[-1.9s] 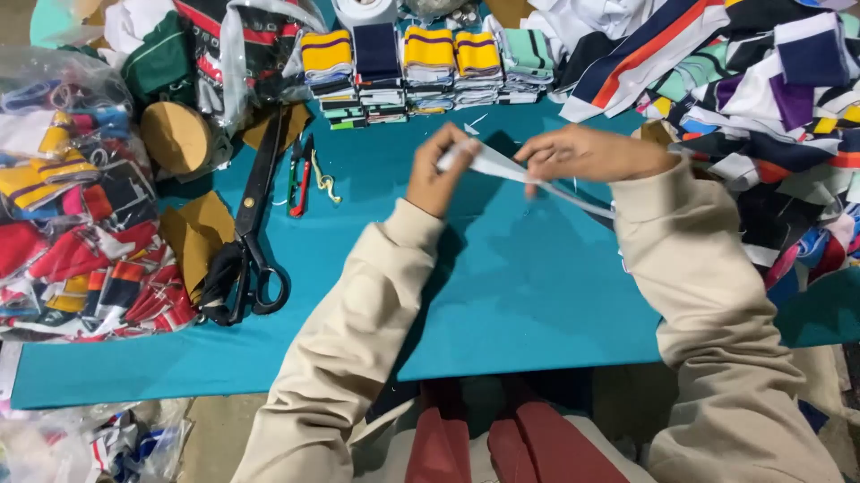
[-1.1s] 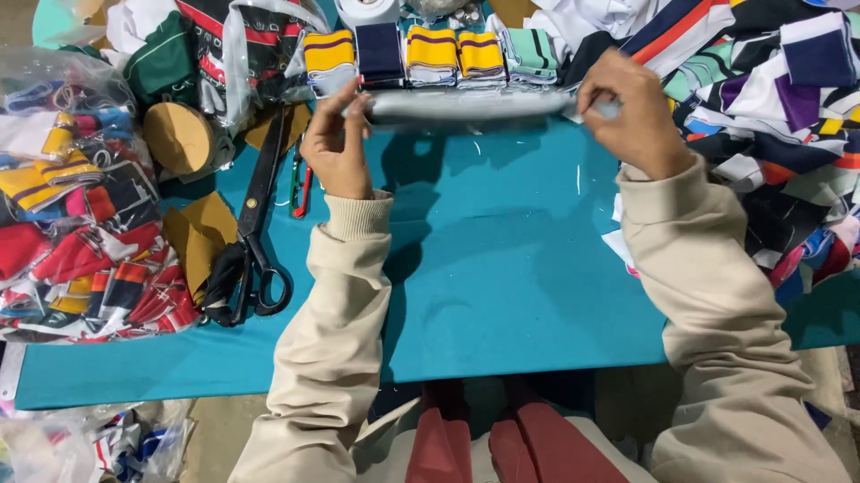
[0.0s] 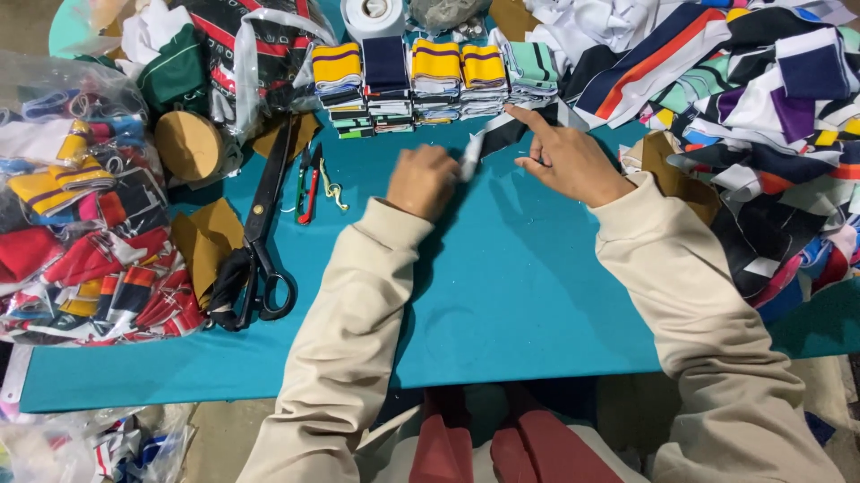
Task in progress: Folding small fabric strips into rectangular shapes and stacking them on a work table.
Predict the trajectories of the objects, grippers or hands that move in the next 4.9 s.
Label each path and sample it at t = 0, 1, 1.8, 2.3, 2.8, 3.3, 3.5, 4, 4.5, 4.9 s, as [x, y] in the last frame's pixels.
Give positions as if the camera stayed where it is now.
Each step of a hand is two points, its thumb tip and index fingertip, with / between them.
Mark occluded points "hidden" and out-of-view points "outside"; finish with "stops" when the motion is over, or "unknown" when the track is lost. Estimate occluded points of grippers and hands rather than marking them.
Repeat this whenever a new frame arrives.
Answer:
black and white fabric strip: [492, 137] [503, 176] [524, 175] [496, 207] [517, 191] [515, 188] [512, 187] [515, 188] [514, 188] [496, 204]
left hand: [450, 180]/[452, 175] [459, 237]/[461, 232] [451, 238]/[440, 228] [439, 218]/[436, 217] [437, 238]/[429, 222] [443, 206]/[428, 209] [443, 205]/[427, 210] [442, 201]/[428, 210] [442, 207]/[429, 210] [445, 226]/[430, 214]
right hand: [524, 162]/[510, 111] [551, 128]/[569, 138] [596, 104]/[613, 105] [529, 185]/[523, 165] [595, 150]/[590, 120] [524, 195]/[530, 186] [522, 193]/[531, 193] [476, 230]/[477, 227] [459, 247]/[464, 245] [508, 189]/[501, 180]

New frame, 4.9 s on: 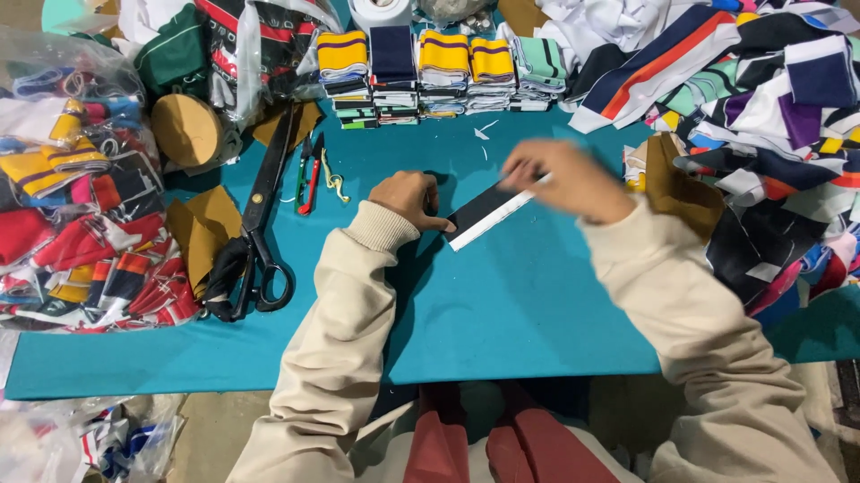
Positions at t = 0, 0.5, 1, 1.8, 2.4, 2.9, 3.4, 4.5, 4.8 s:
black and white fabric strip: [500, 201] [530, 176] [490, 210] [500, 201] [503, 198] [485, 209] [483, 204] [339, 52] [337, 52]
left hand: [447, 222]/[432, 210] [459, 199]/[442, 194] [468, 202]/[467, 197] [467, 196]/[465, 197] [477, 209]/[478, 198] [460, 190]/[463, 200] [482, 206]/[478, 184] [337, 62]/[335, 43] [335, 56]/[324, 23]
right hand: [513, 187]/[506, 177] [585, 142]/[587, 114] [491, 205]/[487, 181] [513, 184]/[522, 175] [524, 182]/[526, 179] [497, 201]/[497, 193] [491, 196]/[491, 192] [492, 180]/[495, 176] [530, 158]/[529, 143]

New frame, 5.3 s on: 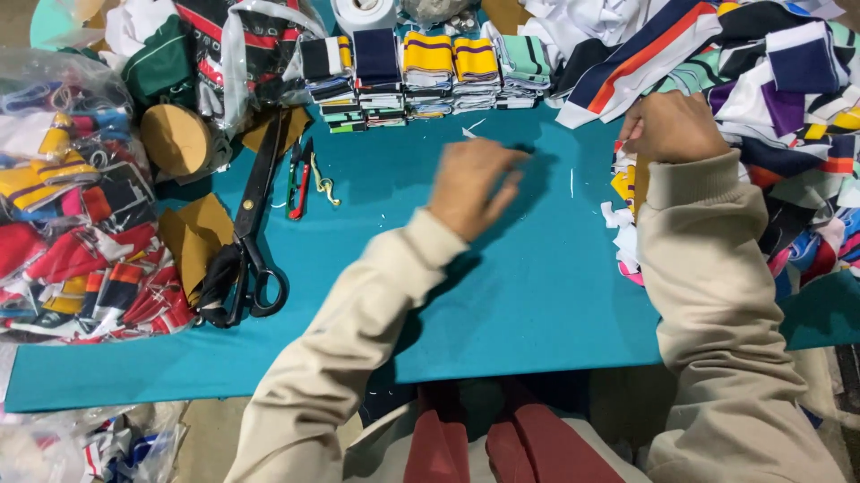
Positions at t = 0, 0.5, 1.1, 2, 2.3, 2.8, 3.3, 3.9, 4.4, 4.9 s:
beige fabric strip with white backing: hidden [600, 131] [555, 142] [522, 136] [528, 167] [481, 175] [464, 171] [460, 179] [450, 166] [496, 175]
left hand: [515, 176]/[526, 161] [610, 162]/[589, 97] [462, 159]/[485, 173] [330, 141]/[346, 113] [362, 134]/[364, 115] [463, 178]/[437, 157] [419, 151]/[413, 147] [404, 160]/[403, 142] [382, 165]/[374, 140] [416, 156]/[404, 160]
right hand: [625, 150]/[625, 148] [620, 110]/[630, 97] [569, 100]/[568, 90] [649, 121]/[655, 101] [630, 95]/[648, 80] [534, 160]/[531, 134] [524, 174]/[529, 179] [511, 187]/[510, 189] [513, 153]/[509, 162] [569, 153]/[566, 163]

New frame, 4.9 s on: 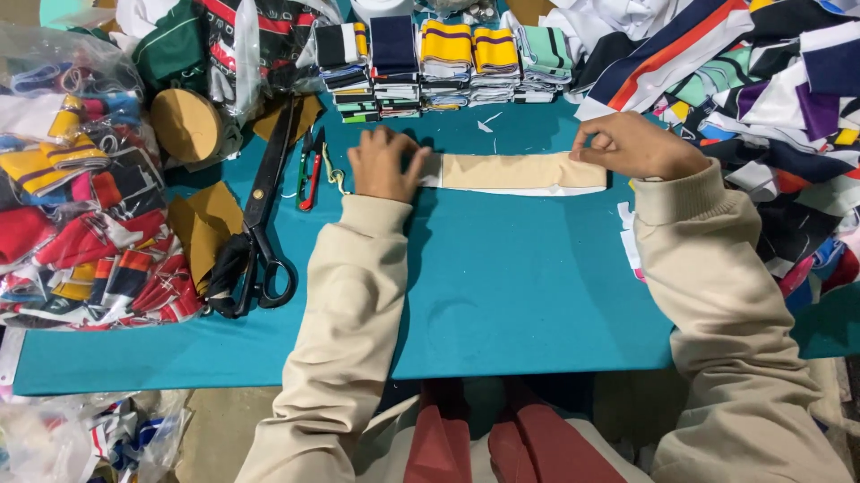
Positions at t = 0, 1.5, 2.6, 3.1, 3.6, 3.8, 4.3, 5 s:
beige fabric strip with white backing: [508, 173] [500, 173] [541, 166] [507, 170] [491, 168] [488, 169] [480, 169] [519, 163]
left hand: [427, 151]/[414, 155] [421, 176]/[408, 179] [475, 164]/[477, 157] [483, 160]/[476, 140] [453, 153]/[447, 131] [451, 152]/[446, 131] [441, 160]/[431, 128] [484, 193]/[494, 179]
right hand: [585, 153]/[581, 163] [582, 163]/[575, 163] [607, 165]/[614, 144] [537, 157]/[532, 120] [526, 191]/[525, 143] [524, 185]/[526, 157] [519, 188]/[522, 154] [549, 154]/[552, 153]

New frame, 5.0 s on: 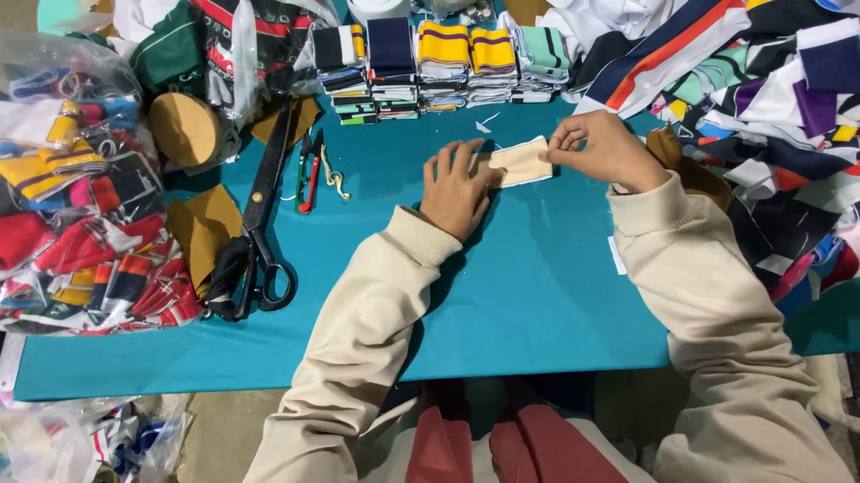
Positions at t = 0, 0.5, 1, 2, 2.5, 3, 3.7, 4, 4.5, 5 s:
beige fabric strip with white backing: [517, 164] [489, 171] [486, 171] [486, 170] [492, 161] [450, 101] [357, 15] [345, 41] stops
left hand: [483, 194]/[492, 179] [471, 166]/[459, 171] [474, 182]/[469, 151] [472, 168]/[471, 133] [483, 169]/[474, 153] [458, 111]/[463, 97] [338, 18]/[333, 8] [331, 45]/[334, 27] [327, 52]/[322, 38] [314, 18]/outside
right hand: [547, 154]/[550, 153] [506, 167]/[503, 141] [491, 176]/[495, 166] [498, 170]/[495, 153] [505, 151]/[512, 138] [502, 152]/[512, 143] [494, 164]/[503, 158] [493, 166]/[501, 160] [492, 169]/[498, 164] [627, 151]/[638, 117]

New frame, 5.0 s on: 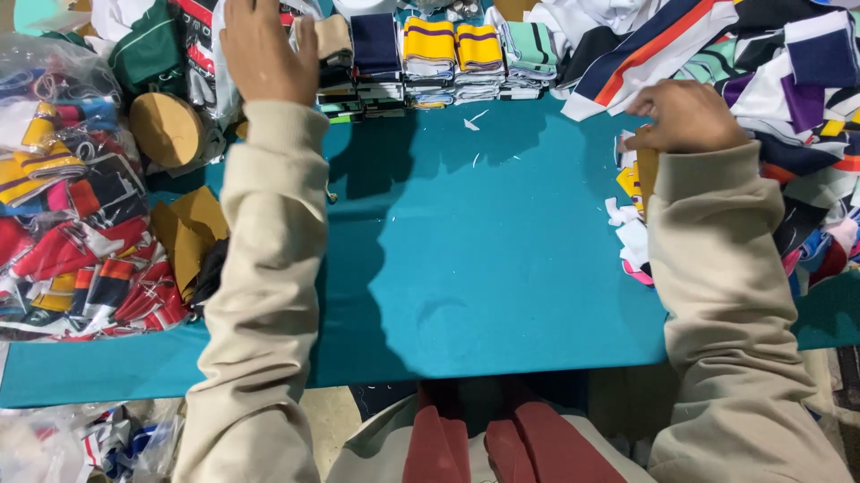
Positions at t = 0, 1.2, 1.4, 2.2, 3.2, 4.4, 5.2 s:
navy, red and white fabric strip: hidden [515, 169] [489, 193] [455, 172] [465, 183] [452, 197] [475, 200]
white fabric strip: hidden [535, 138] [492, 159] [512, 164] [554, 158] stops
left hand: [301, 13]/outside [520, 148]/[506, 169] [477, 165]/[471, 187] [415, 169]/[409, 145] [469, 175]/[463, 142] [424, 174]/[428, 162] [470, 174]/[460, 209]
right hand: [620, 147]/[631, 112] [568, 118]/[578, 100] [536, 142]/[532, 130] [525, 170]/[518, 148] [483, 202]/[479, 164] [476, 194]/[478, 188] [470, 221]/[464, 199]

